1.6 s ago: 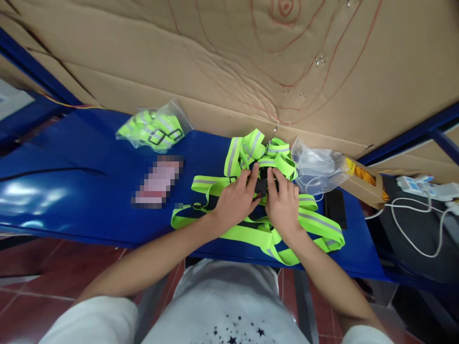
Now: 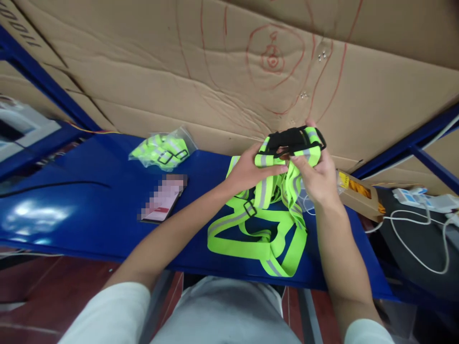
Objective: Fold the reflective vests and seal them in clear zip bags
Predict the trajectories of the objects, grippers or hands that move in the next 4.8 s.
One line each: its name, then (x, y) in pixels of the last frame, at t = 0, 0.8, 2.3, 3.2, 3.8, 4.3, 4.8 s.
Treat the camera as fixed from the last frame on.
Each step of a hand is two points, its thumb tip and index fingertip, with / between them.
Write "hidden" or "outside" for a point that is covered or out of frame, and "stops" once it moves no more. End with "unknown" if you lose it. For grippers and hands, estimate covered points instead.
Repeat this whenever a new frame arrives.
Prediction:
neon green reflective strap vest: (273, 196) (265, 197) (265, 203) (260, 201) (262, 198) (254, 204) (259, 200)
left hand: (287, 170)/(281, 145) (290, 160)/(286, 160) (280, 194)/(280, 184) (278, 190)/(280, 181) (278, 209)/(284, 204) (281, 204)/(285, 209) (285, 200)/(291, 200)
right hand: (291, 156)/(301, 124) (286, 154)/(278, 158) (274, 162)/(283, 171) (261, 174)/(265, 170) (278, 161)/(277, 166) (274, 161)/(271, 164) (271, 164)/(272, 157)

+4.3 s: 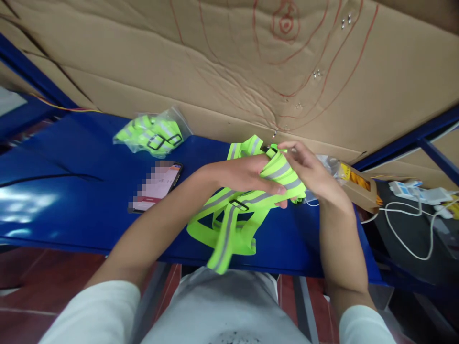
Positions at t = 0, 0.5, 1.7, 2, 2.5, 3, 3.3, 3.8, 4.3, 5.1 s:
neon green reflective strap vest: (258, 196) (263, 192) (276, 181) (286, 181) (274, 186) (280, 170) (277, 169) (277, 172) (273, 177) (283, 166)
left hand: (289, 197)/(292, 202) (293, 193)/(297, 192) (298, 202)/(297, 198) (292, 207)/(294, 209) (301, 188)/(296, 193) (285, 198)/(286, 190) (279, 199)/(283, 188) (281, 198)/(282, 186) (283, 191)/(280, 179) (289, 196)/(282, 192)
right hand: (282, 149)/(276, 152) (279, 152)/(278, 144) (292, 145)/(291, 146) (296, 146)/(289, 152) (274, 169)/(274, 149) (285, 147)/(287, 145) (290, 142)/(286, 145) (284, 146)/(285, 142) (262, 169)/(268, 140) (283, 154)/(283, 158)

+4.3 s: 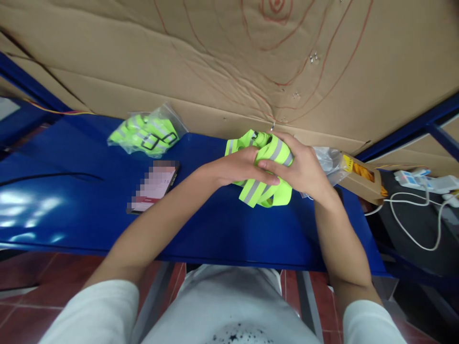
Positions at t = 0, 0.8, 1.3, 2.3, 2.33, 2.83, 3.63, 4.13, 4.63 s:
neon green reflective strap vest: (271, 172) (281, 160) (281, 152) (276, 150) (275, 150) (276, 137) (250, 183) (261, 204) (258, 202)
clear plastic zip bag: (326, 161) (326, 161) (326, 161) (326, 161) (326, 161) (326, 161) (310, 158) (286, 157) (277, 159)
left hand: (281, 187)/(278, 174) (288, 192)/(281, 188) (277, 184)/(277, 146) (281, 176)/(287, 142) (282, 176)/(287, 142) (282, 154)/(273, 111) (258, 191)/(256, 175) (266, 214)/(262, 189) (265, 213)/(262, 188)
right hand: (258, 165)/(265, 134) (279, 148)/(281, 152) (290, 134)/(276, 143) (270, 153)/(292, 106) (269, 154)/(289, 108) (278, 139)/(278, 126) (298, 154)/(299, 154) (279, 183)/(268, 179) (278, 184)/(268, 178)

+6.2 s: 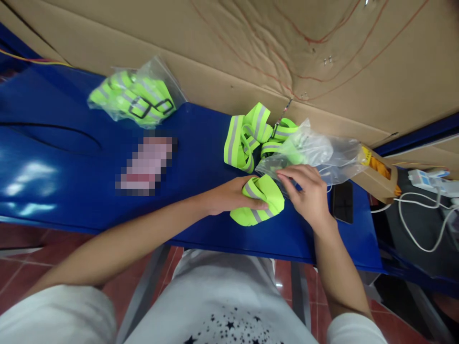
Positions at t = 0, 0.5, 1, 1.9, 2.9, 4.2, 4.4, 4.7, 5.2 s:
neon green reflective strap vest: (258, 200) (259, 198) (260, 195) (258, 176) (254, 177) (254, 166) (253, 162) (262, 169) (272, 173)
clear plastic zip bag: (296, 153) (293, 153) (297, 162) (299, 131) (296, 179) (305, 144) (279, 96) (299, 107) (275, 105)
left hand: (272, 211)/(270, 192) (273, 206)/(271, 189) (272, 203)/(268, 171) (268, 179)/(253, 158) (251, 182)/(260, 160) (261, 180)/(254, 155) (261, 165)/(249, 148) (267, 181)/(260, 154) (259, 171)/(255, 162)
right hand: (279, 179)/(276, 173) (281, 183)/(271, 174) (283, 184)/(268, 177) (282, 178)/(279, 173) (265, 184)/(265, 177) (260, 189)/(255, 179) (259, 186)/(268, 172) (264, 181)/(261, 163) (267, 177)/(265, 164)

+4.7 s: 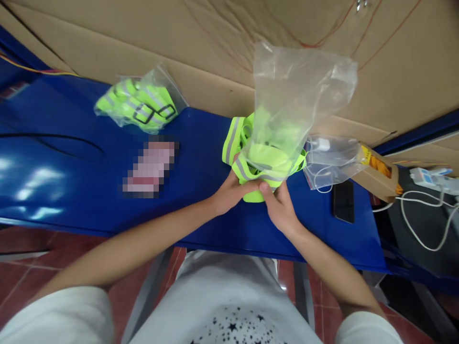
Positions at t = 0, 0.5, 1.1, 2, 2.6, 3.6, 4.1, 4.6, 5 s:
neon green reflective strap vest: (261, 170) (272, 174) (252, 158) (269, 183) (260, 193) (247, 208) (243, 212) (246, 212) (248, 219)
clear plastic zip bag: (296, 110) (272, 108) (217, 134) (260, 181) (260, 185) (249, 199) (247, 202) (248, 203) (249, 209)
left hand: (266, 181)/(259, 155) (258, 172)/(254, 163) (261, 164)/(259, 153) (271, 212)/(275, 165) (288, 196)/(282, 169) (269, 195)/(271, 178) (262, 181)/(265, 180) (257, 167)/(266, 173) (266, 197)/(269, 177)
right hand: (263, 182)/(261, 165) (266, 178)/(265, 165) (256, 162)/(271, 157) (280, 188)/(281, 169) (283, 189)/(267, 169) (268, 210)/(268, 200) (280, 190)/(282, 184) (276, 185)/(277, 189) (273, 188)/(277, 192)

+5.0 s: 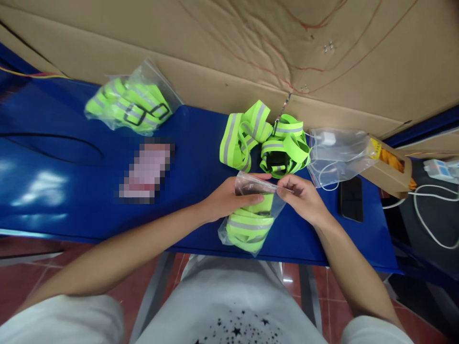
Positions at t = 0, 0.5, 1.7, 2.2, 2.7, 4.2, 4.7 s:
neon green reflective strap vest: (249, 223) (252, 228) (256, 237) (255, 238) (262, 228) (175, 112) (175, 112)
clear plastic zip bag: (250, 212) (253, 217) (258, 227) (257, 232) (267, 218) (177, 104) (177, 104)
neon green reflective strap vest: (244, 133) (244, 133) (244, 133) (244, 133) (244, 133) hidden (253, 180)
left hand: (268, 200)/(271, 177) (270, 207)/(271, 179) (261, 185)/(254, 192) (269, 198)/(262, 199) (267, 200)/(268, 170) unknown
right hand: (275, 189)/(279, 193) (271, 193)/(275, 196) (267, 198)/(269, 199) (265, 203)/(265, 201) (283, 188)/(280, 192) (268, 189)/(263, 196) (284, 179)/(276, 168)

